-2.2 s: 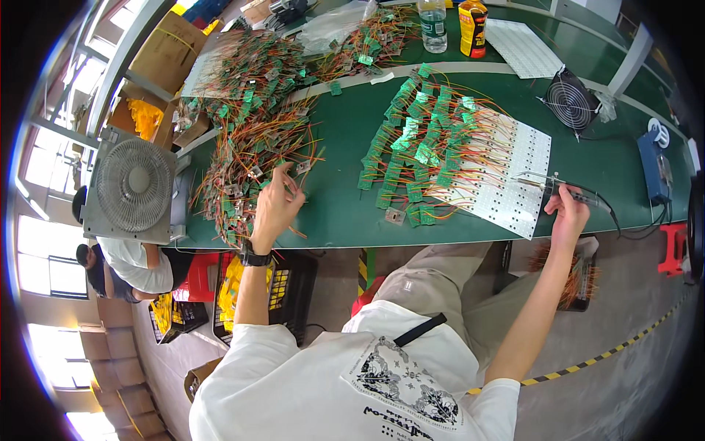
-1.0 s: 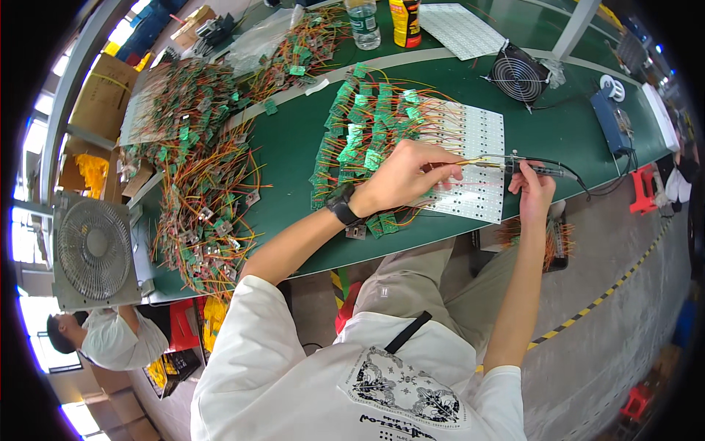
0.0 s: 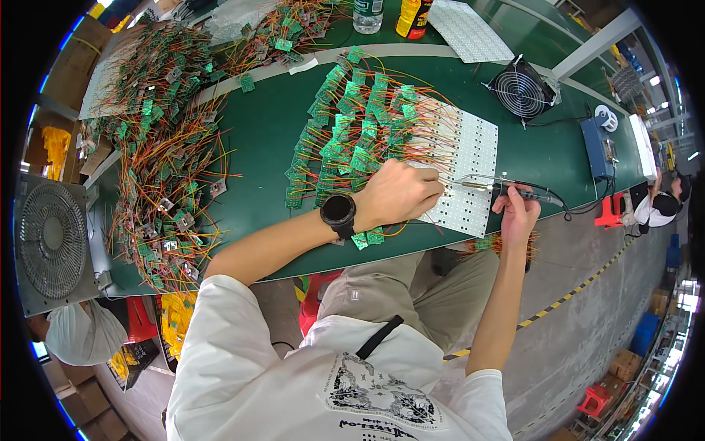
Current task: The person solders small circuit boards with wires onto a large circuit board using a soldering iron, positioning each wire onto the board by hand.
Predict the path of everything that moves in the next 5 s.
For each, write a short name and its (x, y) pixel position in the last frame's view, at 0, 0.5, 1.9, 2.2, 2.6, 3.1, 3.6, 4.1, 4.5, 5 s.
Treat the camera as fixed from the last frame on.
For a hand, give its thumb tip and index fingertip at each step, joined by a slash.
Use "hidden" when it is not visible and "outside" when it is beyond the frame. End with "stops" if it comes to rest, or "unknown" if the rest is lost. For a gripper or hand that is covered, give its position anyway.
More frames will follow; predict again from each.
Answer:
left hand: (434, 197)/(435, 191) (426, 192)/(425, 189) (436, 218)/(436, 192) (425, 226)/(423, 209) (425, 221)/(422, 208) (425, 191)/(423, 184) unknown

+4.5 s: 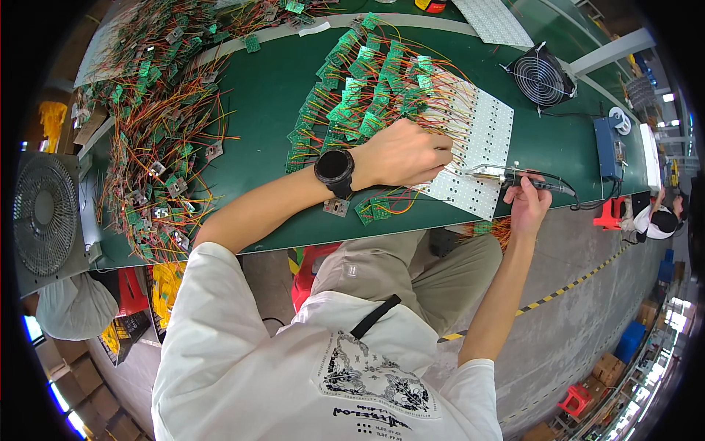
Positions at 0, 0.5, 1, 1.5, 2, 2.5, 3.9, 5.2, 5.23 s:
soldering iron: (524, 182) (530, 169) (534, 133) (532, 133) (533, 133) (536, 139) (522, 174) (516, 185) (515, 185)
small green circuit board with wires: (214, 150) (214, 150) (214, 150) (214, 150) (239, 162) (324, 161) hidden hidden hidden
left hand: (437, 167)/(435, 159) (418, 215)/(430, 185) (373, 210)/(384, 166) (223, 155)/(204, 158) (227, 160)/(234, 148) (316, 143)/(321, 139) (442, 178)/(442, 172) stops
right hand: (526, 178)/(523, 170) (533, 165)/(528, 158) (539, 134)/(534, 130) (534, 130)/(530, 128) (535, 131)/(530, 129) (536, 133)/(531, 129) (522, 169)/(519, 165) (513, 183)/(510, 176) (513, 183)/(510, 176)

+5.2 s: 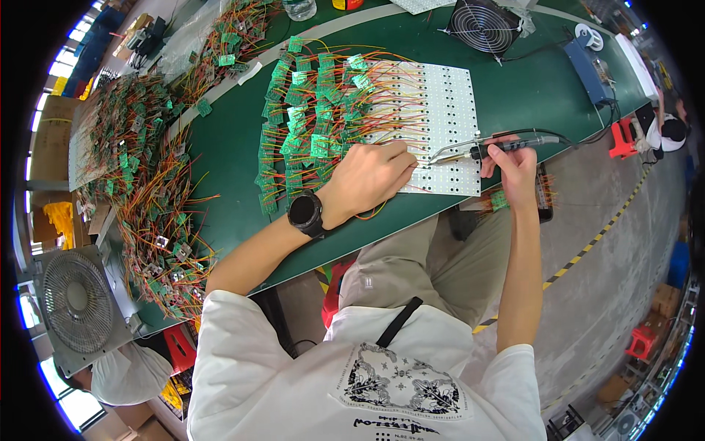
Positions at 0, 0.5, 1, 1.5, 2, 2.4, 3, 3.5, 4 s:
left hand: (409, 170)/(407, 165) (410, 170)/(407, 164) (409, 171)/(408, 164) (410, 170)/(408, 163) (417, 188)/(415, 174) (409, 178)/(412, 172) (408, 175)/(409, 169) stops

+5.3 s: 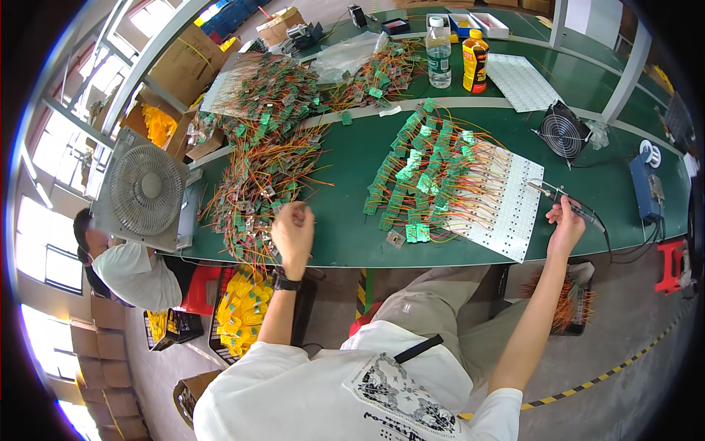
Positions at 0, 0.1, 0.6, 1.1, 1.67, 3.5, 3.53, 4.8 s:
small green circuit board with wires: hidden hidden (272, 213) (304, 193) (318, 215) (334, 223) (334, 222) (294, 157)
left hand: (306, 210)/(303, 207) (289, 208)/(283, 207) (283, 209)/(271, 207) (298, 196)/(302, 180) (328, 219)/(326, 204) (331, 211)/(337, 201) (331, 211)/(337, 199) (302, 155)/(298, 147)

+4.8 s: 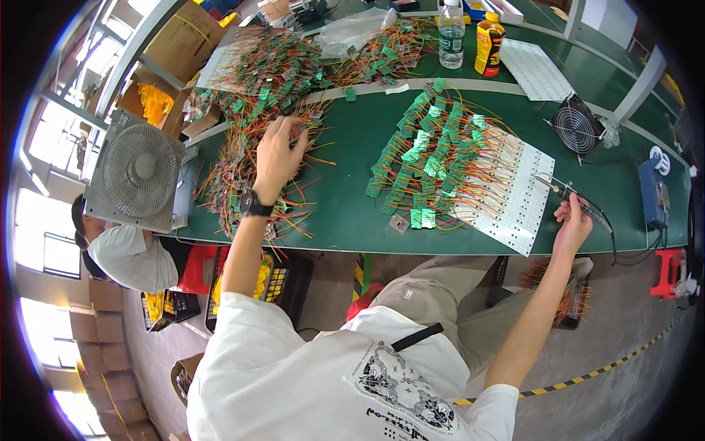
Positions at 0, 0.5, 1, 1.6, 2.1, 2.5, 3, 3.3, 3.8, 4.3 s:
soldering iron: (572, 197) (572, 196) (573, 194) (571, 196) (575, 200) (574, 202) (577, 206) (563, 224) (556, 239) (554, 240)
small green circuit board with wires: hidden (269, 231) (282, 230) (298, 214) (386, 211) (485, 193) hidden hidden hidden hidden
left hand: (304, 132)/(300, 123) (273, 236)/(263, 234) (291, 226)/(280, 222) (285, 204)/(299, 202) (385, 196)/(388, 192) (501, 197)/(505, 195) (484, 222)/(484, 218) stops
right hand: (574, 194)/(571, 192) (575, 195)/(573, 192) (576, 194)/(573, 192) (575, 194)/(573, 192) (575, 196)/(573, 193) (576, 198)/(574, 194) (574, 199)/(573, 196) (564, 222)/(564, 214) (553, 238)/(557, 229) (551, 239)/(555, 230)

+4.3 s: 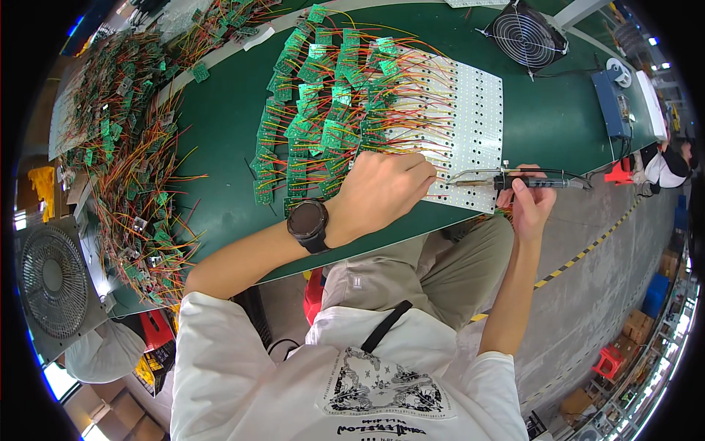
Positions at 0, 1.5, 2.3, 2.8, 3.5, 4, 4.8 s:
soldering iron: (519, 182) (529, 179) (524, 179) (517, 181) (517, 180) (524, 175) (520, 165)
left hand: (430, 181)/(425, 178) (437, 212)/(430, 198) (424, 188)/(426, 181) (422, 188)/(423, 183) (422, 190)/(422, 184) (422, 189)/(427, 178) (185, 272)/(175, 268)
right hand: (516, 182)/(518, 168) (526, 177)/(526, 163) (522, 178)/(520, 166) (515, 181)/(514, 169) (514, 181)/(512, 170) (523, 174)/(521, 160) (526, 164)/(520, 154)

